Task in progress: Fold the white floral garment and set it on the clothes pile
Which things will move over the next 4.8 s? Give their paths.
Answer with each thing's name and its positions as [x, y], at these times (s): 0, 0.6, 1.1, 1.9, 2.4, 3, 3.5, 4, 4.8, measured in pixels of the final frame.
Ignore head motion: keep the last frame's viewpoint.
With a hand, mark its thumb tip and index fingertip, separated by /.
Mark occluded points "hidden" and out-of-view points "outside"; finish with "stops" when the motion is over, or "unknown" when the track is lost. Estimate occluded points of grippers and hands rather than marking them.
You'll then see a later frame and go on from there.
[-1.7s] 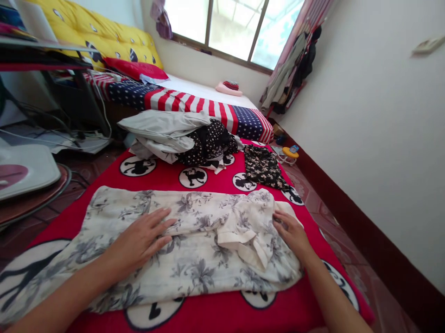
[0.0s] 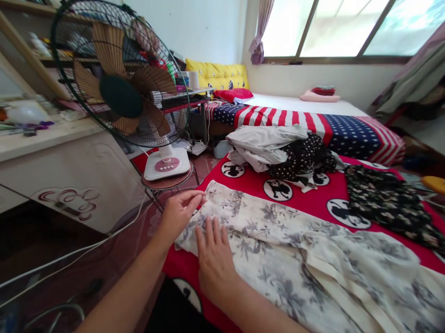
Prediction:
white floral garment: [292, 259] [350, 277] outside outside [394, 310] [391, 310] [380, 310] [396, 314] [386, 300]
left hand: [203, 196]/[206, 194] [217, 224]/[215, 214] [358, 234]/[341, 206] [385, 321]/[403, 304] [351, 318]/[375, 298] [354, 316]/[375, 290] outside outside [332, 269]/[336, 244]
right hand: [194, 263]/[196, 225] [237, 202]/[232, 201] [432, 251]/[391, 229] outside outside outside outside outside [373, 291]/[369, 263]

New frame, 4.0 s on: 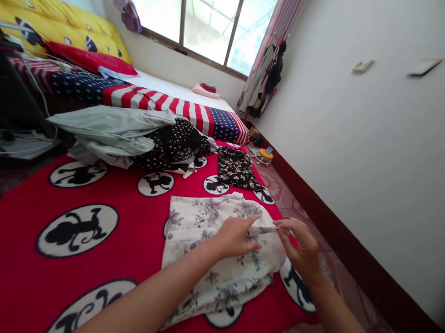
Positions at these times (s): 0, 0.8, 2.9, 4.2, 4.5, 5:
white floral garment: [219, 257] [210, 253] hidden [239, 180] stops
left hand: [260, 248]/[259, 216] [192, 245]/[197, 219] [163, 220]/[178, 214] [154, 250]/[164, 235] [154, 253]/[163, 238] [152, 255]/[162, 238]
right hand: [281, 232]/[279, 229] [221, 241]/[218, 221] unknown

